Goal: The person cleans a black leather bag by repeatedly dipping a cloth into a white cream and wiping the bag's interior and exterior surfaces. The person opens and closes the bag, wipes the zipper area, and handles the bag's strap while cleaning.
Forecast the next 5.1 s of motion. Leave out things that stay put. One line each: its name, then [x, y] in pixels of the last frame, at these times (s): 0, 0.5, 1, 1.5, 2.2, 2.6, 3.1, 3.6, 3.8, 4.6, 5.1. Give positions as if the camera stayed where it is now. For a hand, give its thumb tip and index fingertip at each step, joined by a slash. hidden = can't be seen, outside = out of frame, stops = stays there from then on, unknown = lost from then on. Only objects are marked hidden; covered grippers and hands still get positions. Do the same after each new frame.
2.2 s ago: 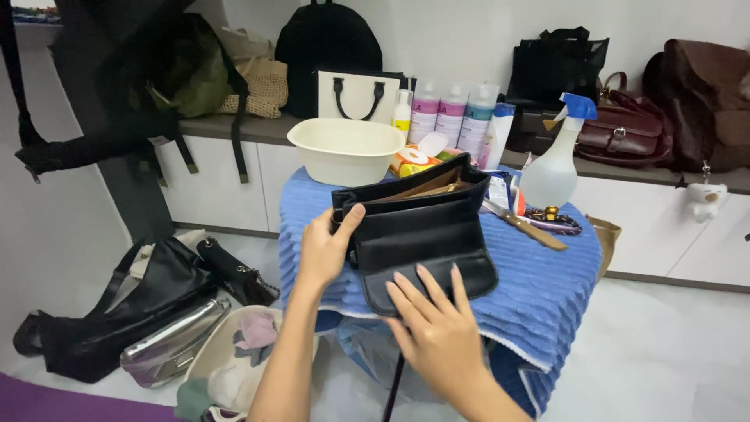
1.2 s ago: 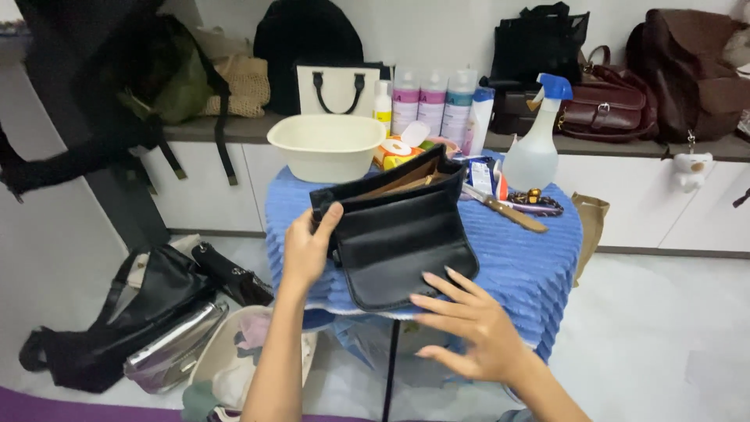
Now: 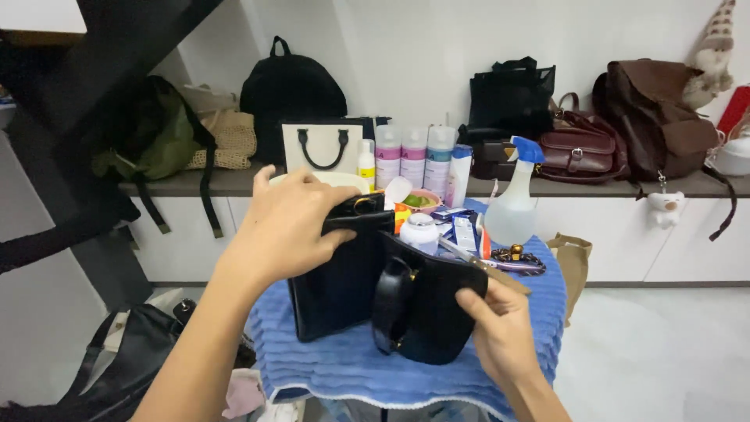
black leather flap handbag: [373, 281] [366, 281] [367, 274] [365, 268] [362, 266] [365, 263] [364, 264] [362, 262] [361, 263] [362, 269] [362, 271]
left hand: [348, 234]/[359, 201] [373, 236]/[357, 184] [402, 256]/[376, 217] [387, 265]/[380, 221] [386, 260]/[377, 220] [388, 256]/[377, 215] [395, 271]/[377, 214] [396, 285]/[374, 216] [395, 293]/[373, 217] [397, 307]/[377, 217] [398, 309]/[377, 218]
right hand: [460, 294]/[457, 278] [456, 322]/[425, 334] [453, 331]/[419, 318] [437, 242]/[423, 225] [434, 248]/[419, 226] [432, 210]/[437, 209] [425, 214]/[418, 219] [414, 248]/[361, 247] [437, 244]/[371, 254] [410, 255]/[388, 252] [393, 253]/[383, 242]

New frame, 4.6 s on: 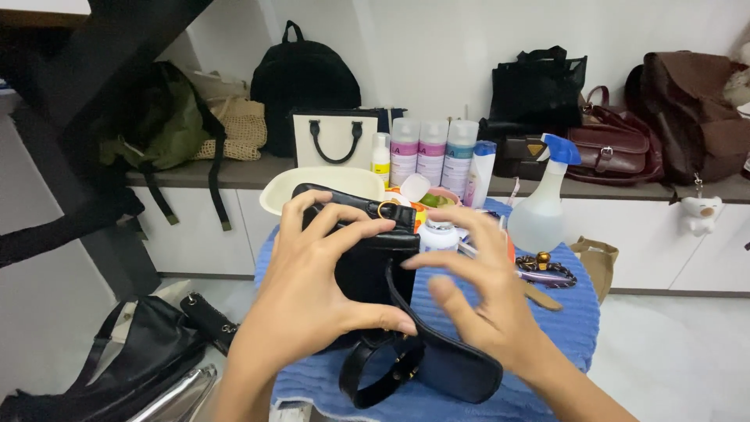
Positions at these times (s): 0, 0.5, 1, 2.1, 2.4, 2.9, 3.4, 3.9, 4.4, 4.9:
left hand: [414, 333]/[393, 226] [415, 336]/[393, 228] [413, 329]/[392, 227] [408, 327]/[388, 232] [406, 333]/[383, 237] [400, 325]/[379, 235] [403, 332]/[380, 239] [407, 319]/[379, 233] [404, 327]/[378, 237] [405, 319]/[378, 234]
right hand: [433, 276]/[405, 269] [412, 271]/[400, 258] [414, 281]/[378, 265] [441, 285]/[385, 266] [445, 292]/[382, 311] [464, 302]/[445, 357] [447, 283]/[378, 284] [440, 273]/[381, 287] [446, 286]/[380, 309] [495, 312]/[467, 297]

